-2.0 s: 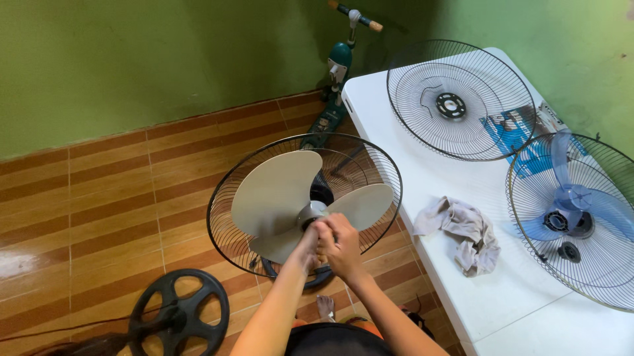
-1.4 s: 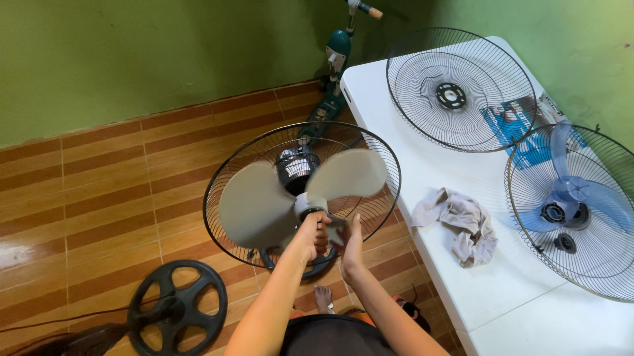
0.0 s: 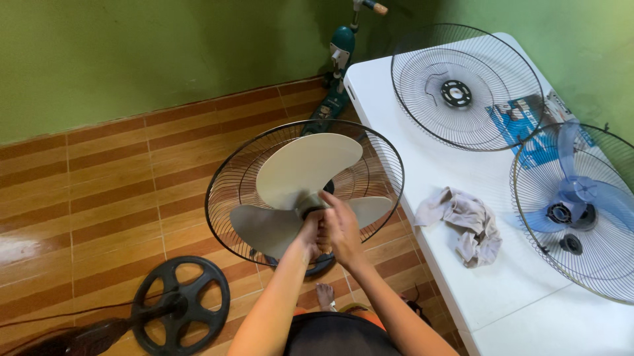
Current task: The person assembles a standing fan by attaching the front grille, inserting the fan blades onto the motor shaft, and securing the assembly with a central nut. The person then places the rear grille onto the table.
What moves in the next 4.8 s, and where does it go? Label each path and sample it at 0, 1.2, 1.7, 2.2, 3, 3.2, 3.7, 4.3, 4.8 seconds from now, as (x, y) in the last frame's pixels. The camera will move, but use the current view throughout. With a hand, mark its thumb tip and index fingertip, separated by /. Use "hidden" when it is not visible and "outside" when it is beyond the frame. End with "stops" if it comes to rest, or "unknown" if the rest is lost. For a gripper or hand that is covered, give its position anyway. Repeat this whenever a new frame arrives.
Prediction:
right hand: (332, 212)/(326, 197) (349, 219)/(327, 234) (351, 207)/(330, 206) (332, 215)/(318, 206) (338, 197)/(320, 186) (340, 201)/(322, 204) (346, 225)/(319, 236) (354, 211)/(355, 200) (364, 208)/(344, 203)

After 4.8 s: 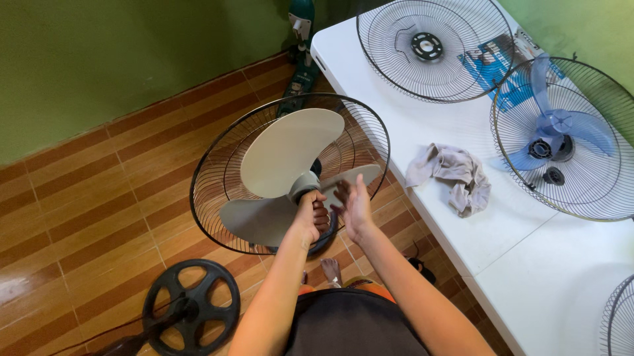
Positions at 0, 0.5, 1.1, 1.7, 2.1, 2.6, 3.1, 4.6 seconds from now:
left hand: (323, 195)/(309, 206) (321, 192)/(309, 204) (321, 194)/(309, 206) (321, 193)/(308, 206) (322, 193)/(309, 206) (323, 200)/(311, 213) (332, 206)/(328, 206) (326, 203)/(317, 201)
right hand: (361, 178)/(340, 178) (362, 190)/(346, 195) (384, 162)/(353, 141) (388, 174)/(358, 171) (389, 173)/(358, 173) (388, 174)/(359, 176) (345, 193)/(339, 187) (341, 189)/(333, 188)

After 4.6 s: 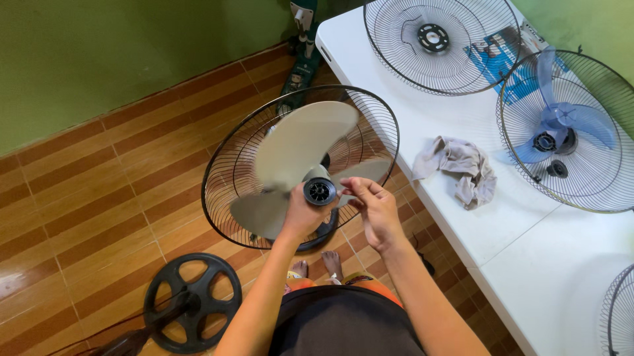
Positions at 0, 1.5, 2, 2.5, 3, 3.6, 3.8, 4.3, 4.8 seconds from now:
black round blade nut: (319, 191) (325, 200) (328, 209) (363, 221) (444, 244) (594, 315) (619, 328) (583, 307) (593, 325)
left hand: (339, 197)/(330, 194) (314, 210)/(314, 195) (312, 210)/(318, 208) (353, 220)/(356, 219) (437, 237)/(438, 228) (607, 307)/(601, 300) (633, 317)/(628, 307) (615, 301)/(595, 307) (588, 264)/(579, 260)
right hand: (355, 183)/(346, 182) (336, 206)/(333, 205) (346, 210)/(340, 212) (376, 219)/(373, 215) (466, 259)/(477, 246) (630, 332)/outside outside (627, 334)/(598, 324) (633, 325)/(616, 316)

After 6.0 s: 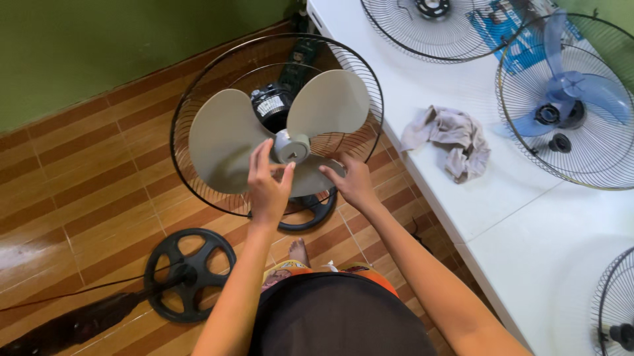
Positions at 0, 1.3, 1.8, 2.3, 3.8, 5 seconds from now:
left hand: (292, 165)/(272, 142) (304, 163)/(284, 137) (303, 161)/(284, 135) (304, 157)/(285, 135) (294, 159)/(286, 143) (235, 58)/(223, 67)
right hand: (322, 168)/(331, 156) (302, 158)/(312, 140) (303, 160)/(311, 145) (305, 154)/(313, 138) (302, 151)/(314, 136) (292, 158)/(314, 135)

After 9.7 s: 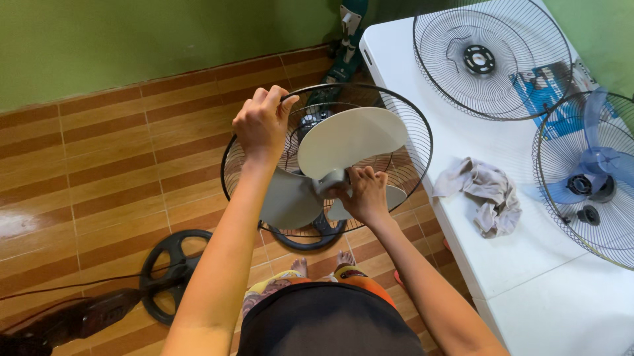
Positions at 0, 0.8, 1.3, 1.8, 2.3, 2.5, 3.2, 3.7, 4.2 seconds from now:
grey three-blade fan propeller: (331, 180) (331, 183) (334, 178) (334, 178) (336, 177) (336, 180) (339, 180) (347, 193) (366, 214)
left hand: (296, 93)/(280, 97) (296, 94)/(280, 97) (301, 95)/(287, 96) (308, 93)/(290, 98) (309, 91)/(289, 96) (310, 92)/(290, 99) (310, 95)/(287, 100) (308, 92)/(285, 96) (285, 117)/(269, 98)
right hand: (332, 193)/(345, 173) (330, 194)/(346, 175) (333, 191)/(350, 176) (320, 189)/(354, 165) (324, 191)/(356, 166) (324, 189)/(356, 167) (319, 186)/(356, 170) (328, 200)/(361, 183) (364, 205)/(377, 206)

